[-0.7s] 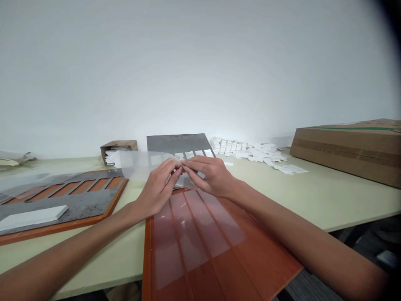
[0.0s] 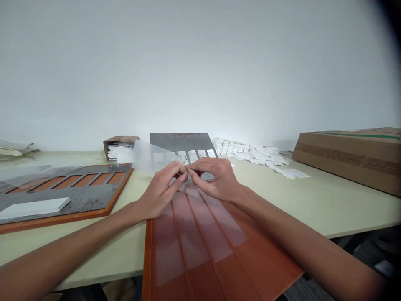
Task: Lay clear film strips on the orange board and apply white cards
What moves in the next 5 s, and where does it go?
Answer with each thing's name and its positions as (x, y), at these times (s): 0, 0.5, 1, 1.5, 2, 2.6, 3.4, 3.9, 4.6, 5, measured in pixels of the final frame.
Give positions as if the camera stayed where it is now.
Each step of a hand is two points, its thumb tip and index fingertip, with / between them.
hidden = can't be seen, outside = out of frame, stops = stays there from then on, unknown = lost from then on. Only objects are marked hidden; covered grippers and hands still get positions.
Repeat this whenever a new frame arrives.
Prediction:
clear plastic film sheet: (164, 166) (169, 167) (168, 167) (167, 169) (165, 170) (171, 171) (163, 170) (165, 165) (164, 162) (163, 166)
left hand: (187, 173)/(184, 185) (189, 180)/(184, 190) (188, 180)/(186, 190) (189, 181)/(182, 192) (188, 175)/(187, 183) (189, 179)/(180, 191) (188, 173)/(184, 170) (186, 170)/(183, 171) (186, 172)/(187, 172) (185, 173)/(190, 173)
right hand: (193, 172)/(185, 176) (193, 178)/(193, 188) (193, 180)/(188, 184) (193, 180)/(190, 187) (192, 177)/(186, 179) (193, 181)/(187, 185) (185, 180)/(182, 177) (189, 176)/(188, 178) (191, 177)/(187, 172) (195, 173)/(187, 171)

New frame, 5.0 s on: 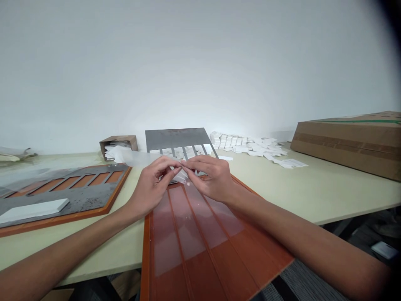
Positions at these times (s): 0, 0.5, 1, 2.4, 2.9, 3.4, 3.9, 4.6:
clear plastic film sheet: (157, 162) (154, 164) (153, 166) (156, 165) (156, 162) (161, 160) (170, 152) (175, 153)
left hand: (180, 169)/(184, 168) (178, 168)/(184, 168) (176, 172)/(186, 172) (178, 172)/(185, 174) (179, 170)/(183, 172) (182, 170)/(184, 171) (181, 169)/(181, 170) (185, 174)/(184, 176)
right hand: (189, 168)/(181, 167) (188, 169)/(181, 166) (188, 174)/(183, 176) (188, 174)/(188, 180) (188, 168)/(184, 171) (186, 164)/(184, 170) (196, 148)/(197, 157) (207, 142)/(206, 152)

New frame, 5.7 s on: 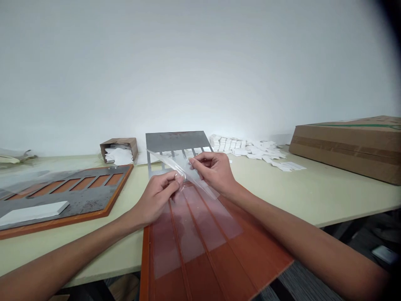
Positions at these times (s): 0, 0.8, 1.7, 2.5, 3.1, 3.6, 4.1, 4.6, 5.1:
clear plastic film sheet: (185, 173) (187, 179) (190, 185) (191, 185) (193, 190) (192, 195) (190, 199) (189, 192) (187, 189)
left hand: (184, 177)/(176, 195) (181, 188)/(170, 198) (180, 167)/(177, 174) (181, 170)/(182, 174) (181, 175)/(188, 174) (180, 175)/(185, 181) (182, 176)/(185, 180) (183, 171)/(181, 177) (180, 171)/(182, 175)
right hand: (190, 160)/(191, 168) (194, 156)/(195, 163) (193, 159)/(195, 164) (191, 161)/(183, 157) (186, 168)/(184, 170) (184, 169)/(181, 172) (186, 175)/(182, 171) (184, 181)/(173, 167) (184, 173)/(179, 170)

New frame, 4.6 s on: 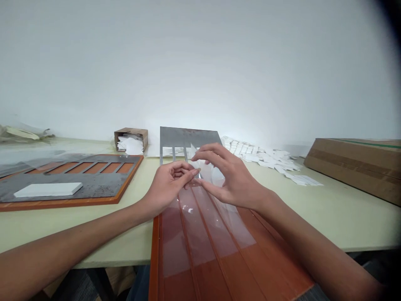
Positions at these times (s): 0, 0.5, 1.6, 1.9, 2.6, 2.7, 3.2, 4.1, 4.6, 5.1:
clear plastic film sheet: (204, 192) (202, 189) (205, 188) (205, 182) (204, 181) (204, 180) (202, 183) (201, 184) (194, 176) (194, 176)
left hand: (200, 170)/(196, 175) (197, 169)/(198, 173) (195, 174)/(201, 176) (195, 172)/(200, 173) (200, 169)/(195, 164) (200, 170)/(195, 161) (200, 171)/(202, 158) (195, 164)/(191, 165) (192, 160)/(188, 161) (192, 159)/(186, 159)
right hand: (201, 179)/(192, 164) (200, 171)/(195, 168) (204, 169)/(199, 174) (207, 165)/(201, 167) (210, 160)/(205, 163) (207, 162)/(202, 166) (204, 167)/(200, 170) (191, 186)/(194, 158) (196, 178)/(196, 153) (205, 174)/(196, 172)

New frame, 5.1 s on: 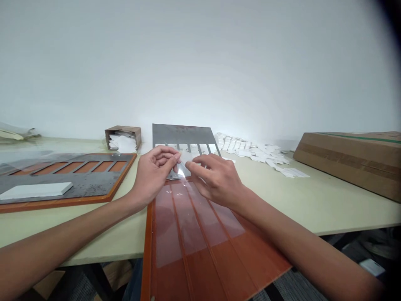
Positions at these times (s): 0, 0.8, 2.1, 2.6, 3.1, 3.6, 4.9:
clear plastic film sheet: (185, 171) (186, 173) (182, 181) (181, 179) (185, 176) (187, 171) (199, 159)
left hand: (182, 155)/(178, 156) (185, 161)/(183, 151) (189, 166)/(185, 150) (185, 168)/(182, 154) (185, 172)/(185, 154) (188, 176)/(186, 160) (185, 168)/(180, 150)
right hand: (196, 169)/(187, 168) (193, 166)/(186, 163) (191, 166)/(187, 177) (190, 170)/(182, 170) (187, 171)/(183, 175) (190, 172)/(182, 176) (208, 154)/(203, 159)

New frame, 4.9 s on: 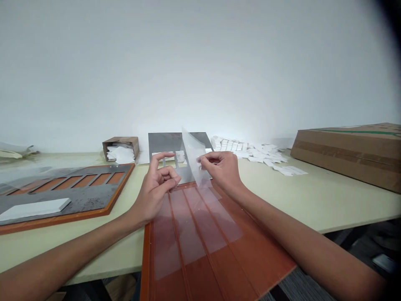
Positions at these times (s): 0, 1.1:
clear plastic film sheet: (194, 166) (195, 187)
left hand: (180, 175)/(174, 158) (172, 167)/(173, 169)
right hand: (203, 159)/(198, 165) (193, 169)/(190, 178)

